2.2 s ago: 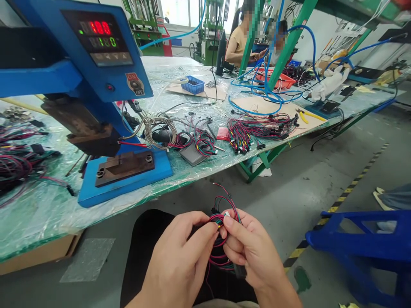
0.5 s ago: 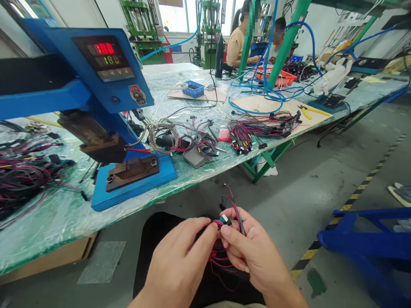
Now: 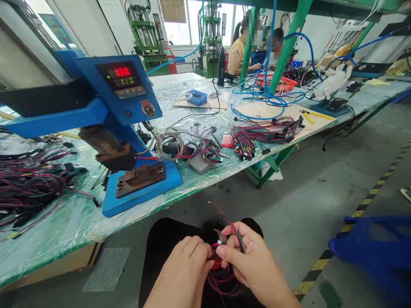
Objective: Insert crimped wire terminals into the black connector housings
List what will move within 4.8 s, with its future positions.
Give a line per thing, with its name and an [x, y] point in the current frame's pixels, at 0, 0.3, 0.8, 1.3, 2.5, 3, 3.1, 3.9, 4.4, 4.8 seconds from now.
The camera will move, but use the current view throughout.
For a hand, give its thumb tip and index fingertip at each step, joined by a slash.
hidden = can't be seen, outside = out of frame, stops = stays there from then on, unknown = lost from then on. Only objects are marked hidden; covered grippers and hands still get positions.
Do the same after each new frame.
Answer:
red, green and black wire harness: [220, 259] [220, 253] [217, 253] [216, 244] [212, 240] [208, 224] [212, 218] [206, 258] [208, 264] [185, 266]
left hand: [208, 259]/[211, 268] [206, 255]/[205, 270] [193, 262]/[208, 259] [196, 234]/[197, 236] [201, 226]/[192, 239] [181, 224]/[177, 231] [165, 217]/[164, 220] [209, 257]/[207, 283] [210, 261]/[212, 285] [190, 246]/[202, 258]
right hand: [215, 242]/[223, 236] [225, 233]/[228, 233] [220, 240]/[222, 243] [230, 225]/[230, 232] unknown

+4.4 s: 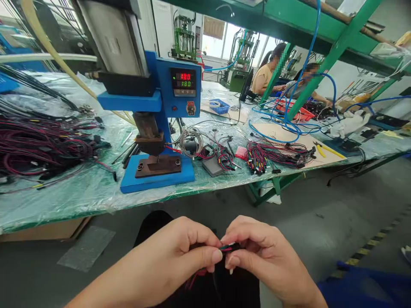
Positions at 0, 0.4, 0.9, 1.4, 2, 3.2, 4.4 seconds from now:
red, green and black wire harness: [222, 252] [201, 247] [205, 230] [200, 228] [191, 221] [261, 197] [220, 231]
left hand: [223, 249]/[219, 272] [209, 230]/[215, 245] [193, 231]/[204, 241] [190, 231]/[202, 235] [177, 222]/[182, 237] [177, 228]/[186, 225] [151, 200]/[143, 197]
right hand: [225, 257]/[221, 246] [216, 227]/[217, 230] [210, 219]/[213, 223] [201, 215]/[205, 220] [218, 209]/[222, 210] [374, 149]/[386, 149] [275, 202]/[278, 207]

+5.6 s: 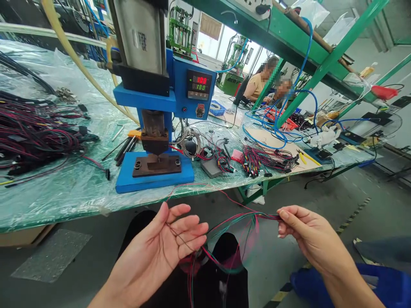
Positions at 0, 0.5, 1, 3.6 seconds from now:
red, green and black wire harness: [231, 234] [237, 229] [239, 236] [248, 219]
left hand: [171, 204]/[185, 206] [169, 202]/[184, 214] [174, 204]/[187, 212] [247, 228]/[250, 245]
right hand: [280, 209]/[277, 212] [304, 207]/[299, 208] [301, 212]/[297, 216] [278, 259]/[246, 200]

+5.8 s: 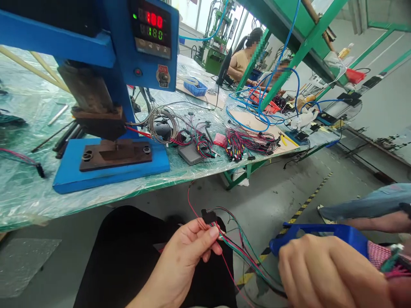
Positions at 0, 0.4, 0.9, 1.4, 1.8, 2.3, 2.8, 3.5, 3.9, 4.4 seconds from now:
red, green and black wire harness: [247, 255] [222, 237] [222, 232] [219, 229] [221, 232] [222, 233] [227, 239] [224, 240] [223, 244] [258, 242]
left hand: [223, 227]/[220, 234] [211, 227]/[210, 236] [214, 229]/[212, 220] [215, 227]/[213, 231] [216, 227]/[212, 233] [220, 240]/[214, 248] [213, 241]/[211, 260] [203, 234]/[199, 240] [196, 239]/[193, 241] unknown
right hand: [296, 287]/[318, 296] [223, 234]/[217, 240] [222, 232]/[217, 244] [218, 233]/[212, 239] [222, 232]/[215, 237] [220, 234]/[214, 243] [235, 220]/[233, 227] [234, 206]/[230, 208] [276, 191]/[269, 218] [305, 194]/[307, 234]

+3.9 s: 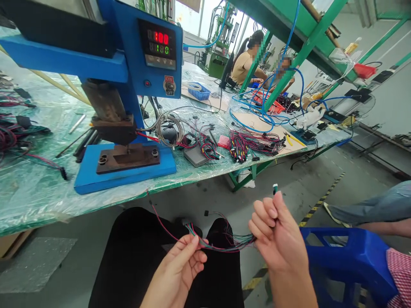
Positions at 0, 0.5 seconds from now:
red, green and black wire harness: [228, 242] [261, 239]
right hand: [279, 190]/[273, 217] [307, 192]/[310, 232]

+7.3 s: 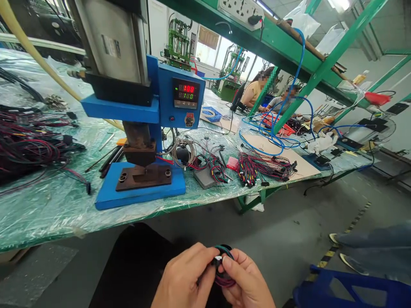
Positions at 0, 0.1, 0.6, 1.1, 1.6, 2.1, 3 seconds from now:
red, green and black wire harness: [224, 266] [224, 267] [226, 270] [226, 265] [218, 270] [219, 266] [213, 258]
left hand: [212, 262]/[221, 264] [218, 271]/[225, 264] [223, 263]/[223, 280] [221, 254]/[218, 269] [214, 249]/[207, 266] [217, 237]/[208, 252] [211, 230]/[202, 240]
right hand: [226, 257]/[226, 265] [226, 260]/[227, 264] [230, 263]/[225, 266] [245, 253]/[232, 248] [220, 264]/[214, 256] [227, 273]/[223, 256] [221, 271]/[219, 244]

